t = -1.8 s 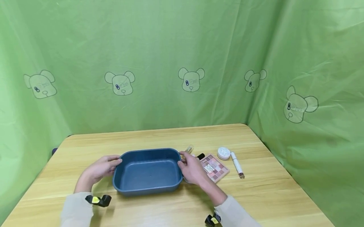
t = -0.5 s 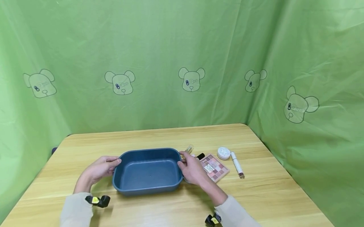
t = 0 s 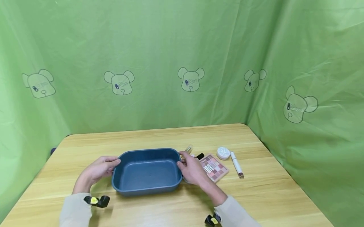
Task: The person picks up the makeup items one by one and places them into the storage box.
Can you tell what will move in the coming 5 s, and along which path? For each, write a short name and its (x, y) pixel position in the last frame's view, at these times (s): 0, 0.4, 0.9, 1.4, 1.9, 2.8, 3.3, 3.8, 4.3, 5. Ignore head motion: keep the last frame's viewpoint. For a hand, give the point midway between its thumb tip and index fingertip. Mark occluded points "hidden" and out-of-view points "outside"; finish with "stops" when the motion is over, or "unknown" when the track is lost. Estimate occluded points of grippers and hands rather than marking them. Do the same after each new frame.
right hand: (187, 156) (187, 156) (187, 156) (187, 156) (187, 156) (204, 148) (210, 150) (213, 154) (214, 158) (216, 160)

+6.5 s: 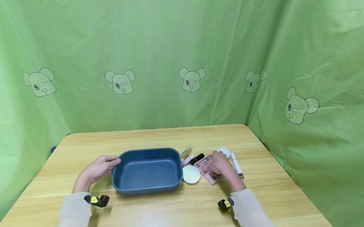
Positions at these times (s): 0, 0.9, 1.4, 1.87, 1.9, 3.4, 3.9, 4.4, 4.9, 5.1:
right hand: (218, 163) (218, 160) (218, 158) (219, 157) (219, 157) (224, 156) stops

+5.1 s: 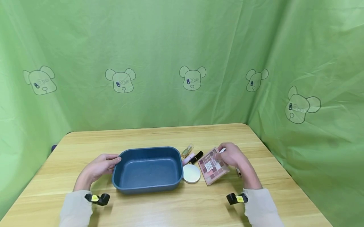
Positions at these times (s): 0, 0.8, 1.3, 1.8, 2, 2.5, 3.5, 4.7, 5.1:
pink eyeshadow palette: (213, 166) (213, 163) (212, 161) (211, 159) (211, 158) (208, 154) (198, 151) (185, 156) (179, 157)
right hand: (225, 154) (226, 152) (225, 149) (224, 146) (223, 146) (223, 143) (214, 141) (200, 145) (194, 146)

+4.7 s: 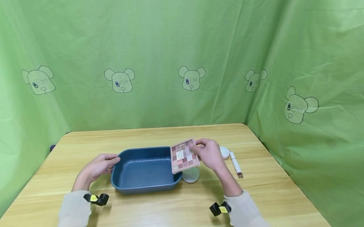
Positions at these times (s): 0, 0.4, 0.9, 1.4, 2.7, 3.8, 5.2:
pink eyeshadow palette: (184, 156) (178, 157) (171, 160) (166, 163) (150, 167) (144, 169) (142, 172)
right hand: (199, 145) (193, 146) (186, 148) (181, 151) (164, 155) (159, 158) (160, 162)

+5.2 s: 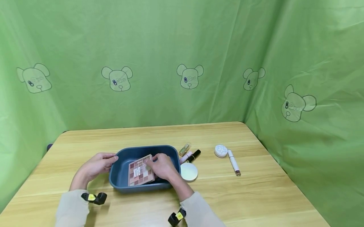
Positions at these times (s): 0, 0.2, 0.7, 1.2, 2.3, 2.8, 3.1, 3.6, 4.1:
pink eyeshadow palette: (140, 171) (140, 171) (137, 172) (134, 172) stops
right hand: (158, 160) (158, 160) (155, 161) (154, 161) (153, 164) (151, 165) (152, 164) stops

